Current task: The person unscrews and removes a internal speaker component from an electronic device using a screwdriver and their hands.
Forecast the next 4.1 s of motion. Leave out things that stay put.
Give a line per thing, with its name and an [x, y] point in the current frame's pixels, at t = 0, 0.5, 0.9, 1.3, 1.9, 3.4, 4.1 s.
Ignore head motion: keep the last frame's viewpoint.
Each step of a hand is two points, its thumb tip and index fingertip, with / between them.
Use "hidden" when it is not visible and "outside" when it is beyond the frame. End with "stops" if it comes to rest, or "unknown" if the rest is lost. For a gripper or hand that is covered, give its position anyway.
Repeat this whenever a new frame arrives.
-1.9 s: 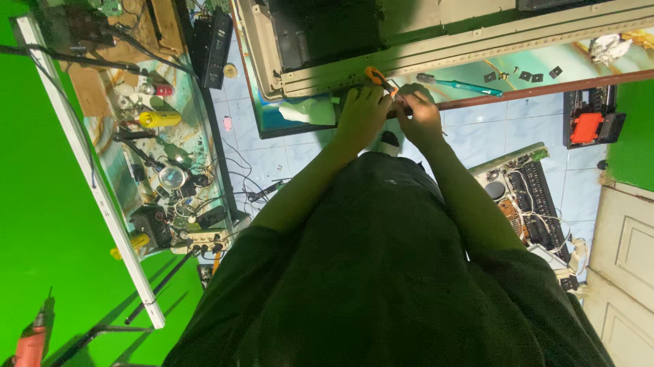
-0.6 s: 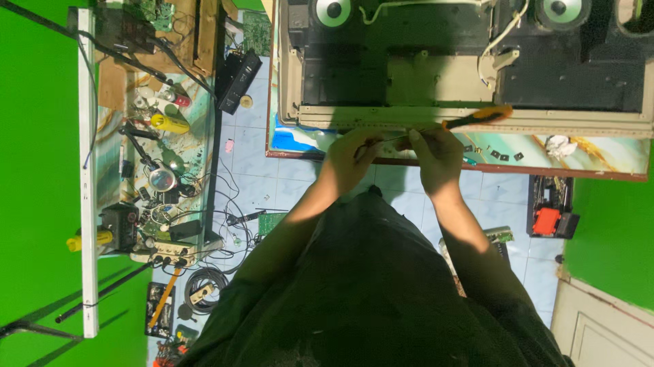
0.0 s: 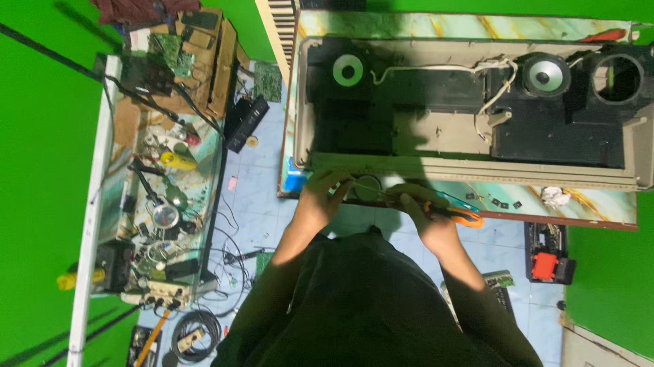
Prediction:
orange and black screwdriver: [427, 208] [357, 181] [331, 162] [358, 135] [386, 69] [395, 24] outside
left hand: [349, 185]/[348, 176] [301, 139]/[301, 130] [294, 120]/[298, 106] [320, 93]/[326, 77] [355, 51]/[361, 38] [356, 38]/[362, 26] [373, 31]/[368, 34]
right hand: [405, 199]/[395, 193] [342, 170]/[337, 164] [319, 151]/[317, 141] [345, 122]/[346, 111] [380, 62]/[382, 56] [385, 24]/[385, 22] outside

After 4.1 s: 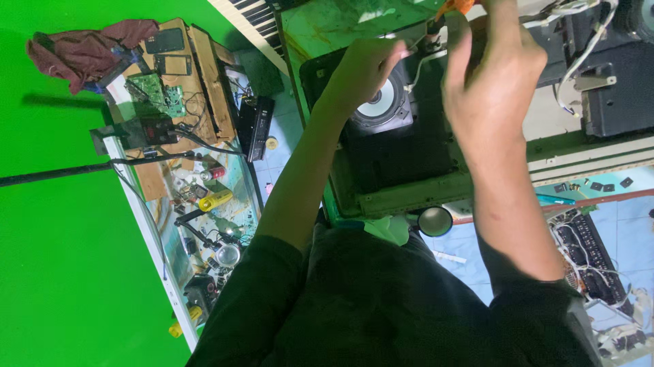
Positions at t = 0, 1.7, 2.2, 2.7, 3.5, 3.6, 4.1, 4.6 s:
orange and black screwdriver: [437, 18] hidden hidden [426, 68] [431, 73] [423, 70] [414, 76] [433, 54]
left hand: [405, 53]/[396, 55] [409, 56]/[400, 42] [403, 61]/[400, 54] [402, 68]/[396, 67] [402, 73]/[408, 65] [396, 72]/[398, 69] [396, 82]/[407, 59] [403, 68]/[411, 51]

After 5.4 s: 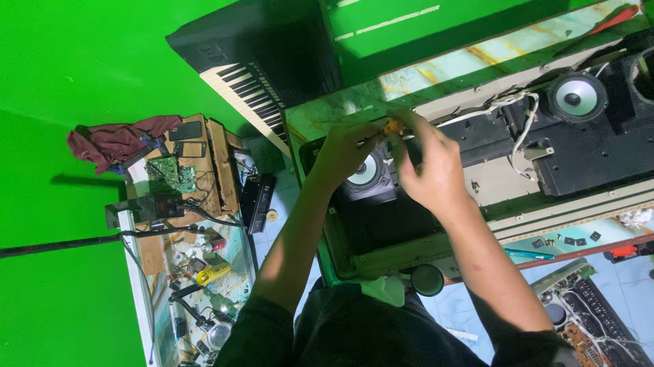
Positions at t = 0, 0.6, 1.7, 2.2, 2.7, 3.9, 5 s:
orange and black screwdriver: [390, 127] [392, 141] [398, 137] [413, 139] [427, 182] [361, 355] [548, 342]
left hand: [382, 138]/[382, 127] [379, 150]/[384, 139] [375, 146]/[374, 144] [370, 143]/[368, 141] [351, 173]/[352, 170] [302, 288]/[307, 281] [491, 309]/[488, 301]
right hand: [401, 144]/[400, 110] [389, 148]/[393, 118] [408, 148]/[416, 114] [422, 141]/[443, 114] [450, 183]/[482, 163] outside/[371, 348] [555, 359]/[545, 350]

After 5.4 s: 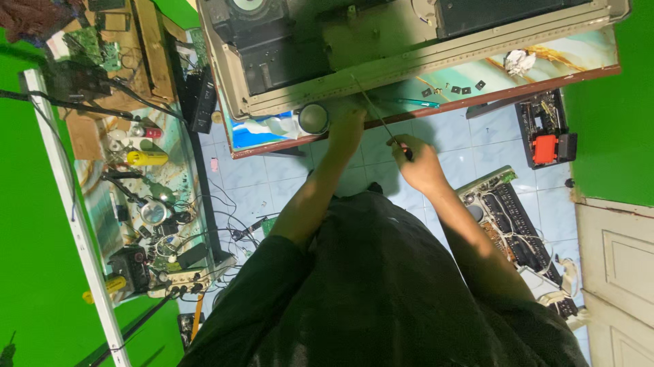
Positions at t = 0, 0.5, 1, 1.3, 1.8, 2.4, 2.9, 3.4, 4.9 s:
orange and black screwdriver: [389, 133] [393, 130] [393, 127] [394, 126] [335, 94] outside outside outside [400, 92]
left hand: [365, 115]/[363, 111] [360, 119]/[361, 113] [359, 115]/[360, 109] [362, 111]/[353, 121] [266, 93]/[264, 87] [212, 26]/[206, 17] [224, 11]/[217, 5] [221, 10]/[219, 9] [371, 111]/[370, 110]
right hand: [397, 150]/[392, 143] [399, 145]/[393, 138] [402, 145]/[395, 137] [402, 142]/[393, 130] [338, 108]/[338, 114] [261, 11]/outside [271, 5]/[274, 1] [264, 0]/outside [386, 112]/[387, 111]

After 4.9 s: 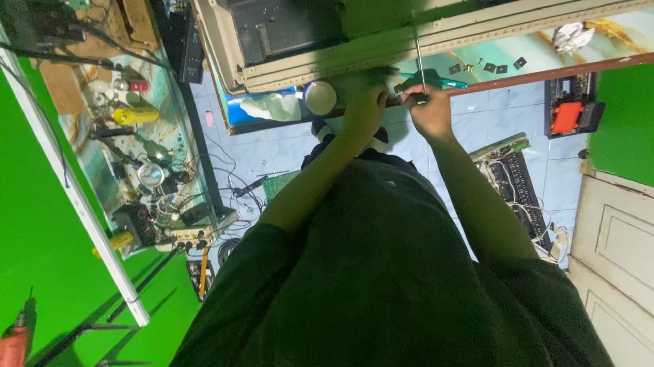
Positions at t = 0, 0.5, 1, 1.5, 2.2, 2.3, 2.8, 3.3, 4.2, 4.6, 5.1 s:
orange and black screwdriver: [422, 73] [399, 68] [416, 59] [391, 9] outside outside outside outside outside [434, 65] [411, 68]
left hand: [385, 95]/[385, 93] [370, 95]/[371, 75] [383, 95]/[378, 96] [310, 50]/[305, 56] outside outside outside outside [325, 36]/[325, 30] [376, 84]/[375, 80] [377, 86]/[374, 82]
right hand: [402, 97]/[404, 95] [394, 89]/[400, 90] [392, 80]/[394, 84] [360, 43]/[362, 44] outside outside outside outside [363, 36]/[363, 21] [407, 93]/[408, 90] [402, 92]/[402, 87]

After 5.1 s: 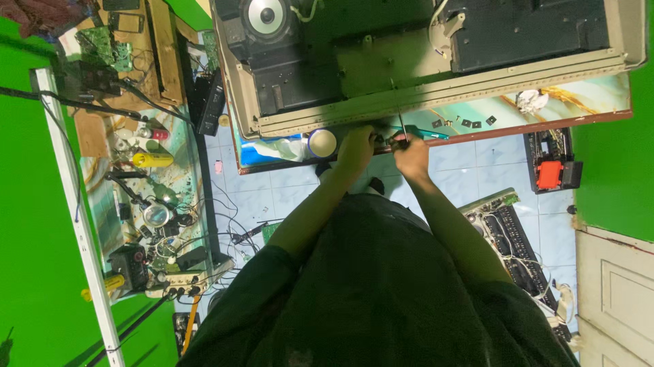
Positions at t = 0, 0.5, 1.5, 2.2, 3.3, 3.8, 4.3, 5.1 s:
orange and black screwdriver: [403, 124] [400, 115] [385, 136] [321, 140] [287, 144] [283, 146] [292, 148] [292, 148]
left hand: [374, 137]/[372, 135] [379, 131]/[375, 131] [381, 130]/[373, 125] [278, 130]/[273, 123] [234, 152]/[237, 149] [241, 152]/[239, 146] [206, 132]/[208, 130] [210, 45]/[208, 43]
right hand: [395, 143]/[396, 140] [394, 141]/[395, 137] [396, 157]/[391, 143] [328, 156]/[322, 143] [269, 156]/[267, 149] [267, 157]/[266, 146] [250, 137]/[254, 137] [282, 32]/[280, 22]

